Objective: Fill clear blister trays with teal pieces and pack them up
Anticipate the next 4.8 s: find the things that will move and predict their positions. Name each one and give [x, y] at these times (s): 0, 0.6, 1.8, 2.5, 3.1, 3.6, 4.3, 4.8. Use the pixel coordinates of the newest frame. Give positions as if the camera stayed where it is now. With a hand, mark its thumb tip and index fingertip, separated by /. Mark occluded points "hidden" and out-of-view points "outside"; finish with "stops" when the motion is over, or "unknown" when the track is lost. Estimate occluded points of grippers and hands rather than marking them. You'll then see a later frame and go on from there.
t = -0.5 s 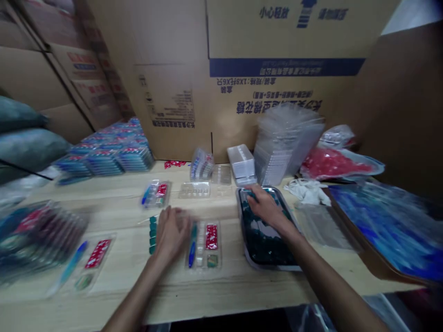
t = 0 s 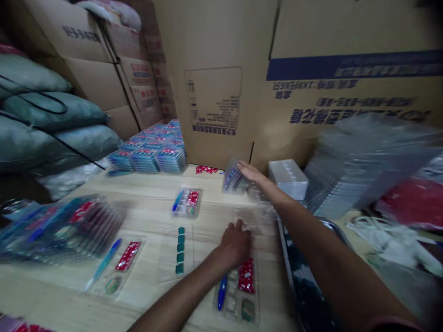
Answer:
clear blister tray with a row of teal pieces: [180, 251] [180, 251] outside [102, 268] [126, 269] [124, 253] [128, 229] [134, 229]
blister pack with blue pen and red packet: [119, 265] [119, 265] [119, 265] [119, 265] [133, 276] [128, 257] [133, 233] [138, 230]
blister pack with blue pen and red packet: [238, 286] [237, 276] stops
thick blister pack with blue pen and red packet: [187, 202] [172, 206] [168, 214] [168, 214] [168, 214] [167, 211] [163, 245] [177, 287]
small stack of clear blister packs with blue pens: [225, 186] [209, 200] [203, 209] stops
left hand: [249, 243]/[248, 239] [182, 215]/[179, 204] outside [79, 293]/[76, 285] [113, 292]/[116, 276] [139, 279]/[141, 258] [134, 253]/[138, 234] [167, 295]/[167, 267]

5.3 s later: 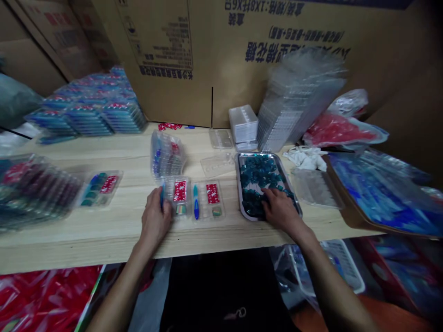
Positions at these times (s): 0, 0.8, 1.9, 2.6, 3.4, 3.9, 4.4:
thick blister pack with blue pen and red packet: [176, 197] [167, 196] stops
clear blister tray: hidden [313, 175] [271, 172] [253, 176] [236, 183] [230, 171] [236, 192]
left hand: [167, 200]/[162, 187] [213, 215]/[222, 200] [283, 171]/[275, 171] [263, 174]/[256, 175] [224, 175]/[227, 173] [228, 164]/[219, 157] [240, 192]/[231, 175]
right hand: [265, 201]/[262, 191] [311, 182]/[318, 177] [280, 170]/[266, 158] [264, 173]/[243, 166] [291, 173]/[289, 164] [233, 203]/[224, 188] [271, 174]/[269, 172]

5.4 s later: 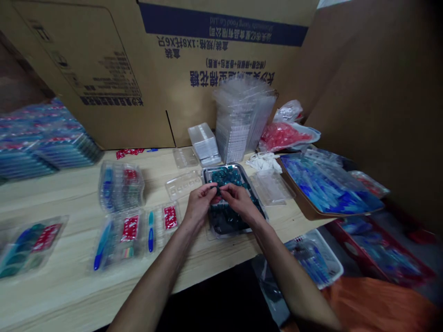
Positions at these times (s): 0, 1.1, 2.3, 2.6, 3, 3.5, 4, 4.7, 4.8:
clear blister tray: [217, 210] [223, 207] [217, 215] [211, 212] [215, 211] [218, 213] [222, 212] [207, 210] [208, 211]
left hand: [220, 188]/[218, 184] [236, 179]/[236, 178] [216, 202]/[223, 198] [206, 196]/[206, 191] [207, 196]/[212, 194] [212, 199]/[218, 190] [230, 194]/[228, 190] [202, 188]/[202, 182] [201, 192]/[202, 185]
right hand: [221, 191]/[219, 193] [241, 190]/[239, 186] [224, 201]/[224, 203] [235, 195]/[227, 188] [251, 207]/[245, 200] [251, 195]/[248, 189] [232, 198]/[229, 188] [220, 224]/[222, 226] [224, 227]/[222, 230]

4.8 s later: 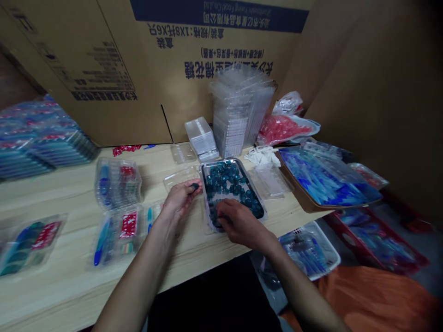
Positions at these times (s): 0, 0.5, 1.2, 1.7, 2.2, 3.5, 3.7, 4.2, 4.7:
clear blister tray: [206, 207] [212, 211] [212, 213] [214, 215] [216, 214] [205, 216] [206, 219] hidden hidden
small teal piece: hidden hidden hidden hidden hidden [199, 199] [200, 202] [204, 221] hidden
left hand: [198, 187]/[200, 180] [206, 197]/[209, 193] [210, 203]/[217, 202] [216, 202]/[216, 201] [219, 202]/[216, 199] [200, 200]/[198, 199] [201, 204]/[200, 208] [212, 231]/[202, 217] [210, 237]/[210, 225]
right hand: [222, 222]/[219, 224] [221, 223]/[218, 224] [220, 222]/[217, 223] [221, 208]/[220, 210] [223, 205]/[221, 210] [204, 203]/[205, 201] [204, 203]/[205, 202] [209, 223]/[204, 222] [216, 234]/[207, 229]

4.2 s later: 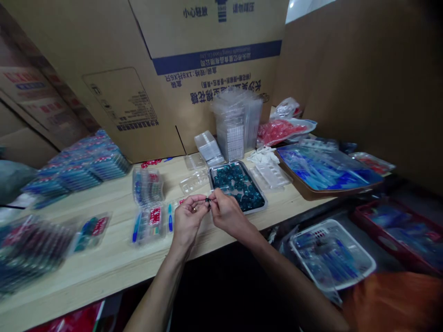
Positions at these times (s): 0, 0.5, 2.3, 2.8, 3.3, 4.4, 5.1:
clear blister tray: hidden hidden hidden hidden [211, 206] [226, 197] [225, 198]
small teal piece: [208, 200] hidden [384, 231] hidden hidden hidden hidden
left hand: [212, 204]/[206, 197] [213, 213]/[214, 205] unknown
right hand: [212, 203]/[209, 202] [219, 213]/[212, 211] [380, 226]/[379, 225] [320, 234]/[322, 238] [310, 213]/[306, 218] [235, 182]/[231, 171] [241, 179]/[236, 174]

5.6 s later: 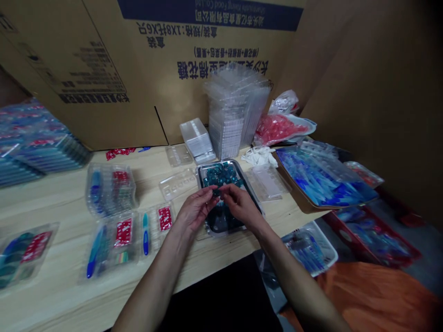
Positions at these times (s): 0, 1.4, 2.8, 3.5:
clear blister tray: [217, 213] [211, 217] [207, 217] [209, 208]
left hand: [214, 193]/[215, 187] [204, 212]/[211, 211] [200, 215]/[200, 209] [205, 223]/[211, 216]
right hand: [225, 196]/[219, 191] [227, 224]/[220, 225] [224, 213]/[222, 204] [241, 199]/[242, 198]

